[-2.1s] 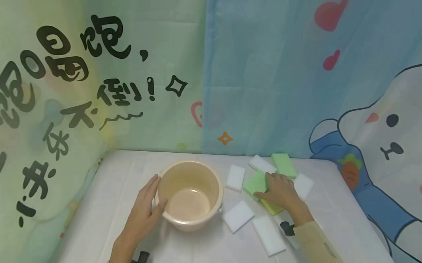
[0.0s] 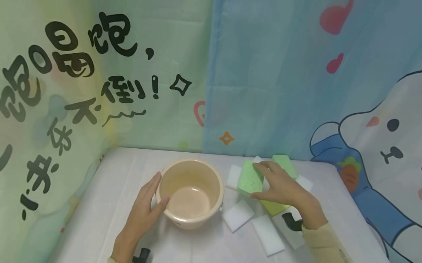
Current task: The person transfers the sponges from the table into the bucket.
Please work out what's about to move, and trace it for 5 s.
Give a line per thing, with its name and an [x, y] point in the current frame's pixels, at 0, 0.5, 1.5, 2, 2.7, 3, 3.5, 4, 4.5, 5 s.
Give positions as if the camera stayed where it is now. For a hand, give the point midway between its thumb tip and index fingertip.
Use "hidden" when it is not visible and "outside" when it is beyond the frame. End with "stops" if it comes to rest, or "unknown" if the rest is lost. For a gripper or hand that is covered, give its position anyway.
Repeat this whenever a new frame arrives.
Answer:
green sponge: [251, 178] [242, 175] [188, 187] [181, 195] [191, 201] stops
yellow sponge: [276, 206] [276, 206] [276, 206] [276, 206] [276, 206] [276, 206] [276, 206] [276, 206] [274, 198] [275, 199]
right hand: [263, 176] [253, 172] [203, 185] [197, 187] [222, 178] [243, 179] [272, 182] [282, 186] [282, 188] [281, 190]

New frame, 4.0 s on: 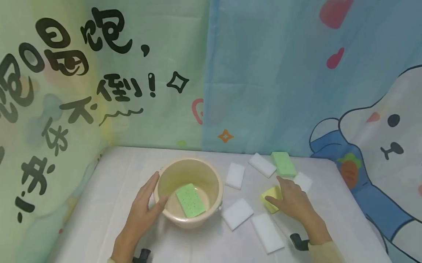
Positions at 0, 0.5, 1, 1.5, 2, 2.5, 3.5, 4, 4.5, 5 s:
yellow sponge: [274, 199] [273, 198] [274, 200] [272, 198] [269, 194] [260, 187] [219, 175] [190, 188] [189, 195] [186, 201]
right hand: [281, 183] [282, 186] [281, 187] [281, 185] [275, 182] [267, 179] [228, 172] [200, 185] [200, 188] [212, 180]

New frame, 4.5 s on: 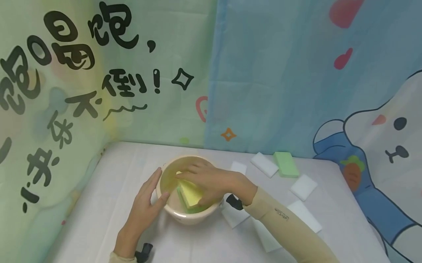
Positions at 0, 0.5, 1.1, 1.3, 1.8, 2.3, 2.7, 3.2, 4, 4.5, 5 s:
white sponge: [266, 236] [266, 236] [266, 236] [266, 236] [266, 236] [266, 236] [267, 231] [265, 229] [261, 219] [256, 211] [249, 198]
right hand: [202, 186] [215, 178] [248, 180] [255, 184] [268, 196] [275, 210] [275, 217] [274, 218] [271, 209] [265, 200] [259, 188]

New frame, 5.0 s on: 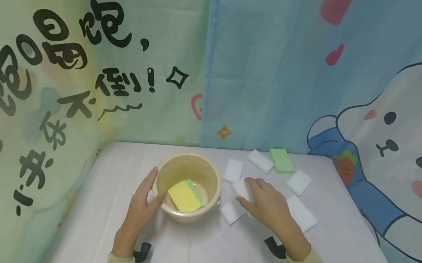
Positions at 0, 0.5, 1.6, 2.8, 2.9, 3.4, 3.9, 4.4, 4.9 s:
white sponge: [245, 194] [237, 175] [192, 168] [195, 189] stops
right hand: [254, 185] [248, 168] [206, 162] [224, 164] [231, 165] [248, 178] [249, 187] [245, 196] [240, 201]

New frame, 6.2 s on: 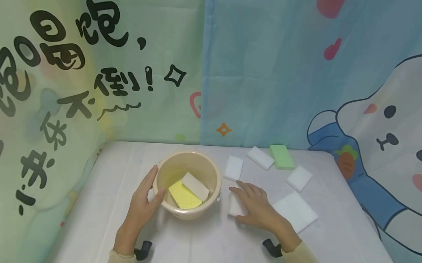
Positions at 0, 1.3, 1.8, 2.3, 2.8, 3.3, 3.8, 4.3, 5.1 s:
white sponge: [238, 203] [227, 175] [197, 177] [184, 187] [178, 193] [181, 196] stops
right hand: [245, 197] [235, 173] [208, 177] [194, 180] [190, 183] [198, 179] [224, 170] [253, 173] [285, 191]

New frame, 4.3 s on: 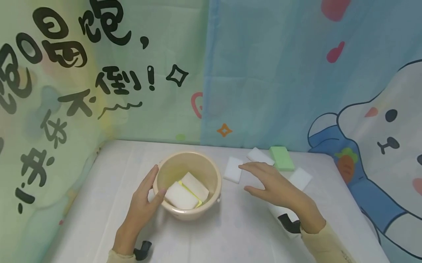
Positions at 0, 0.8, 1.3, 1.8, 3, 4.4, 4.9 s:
white sponge: [284, 219] [284, 219] [284, 219] [287, 220] [284, 217] [263, 197] [247, 181]
right hand: [254, 174] [286, 193] [290, 205] [291, 208] [290, 206] [271, 185] [258, 173]

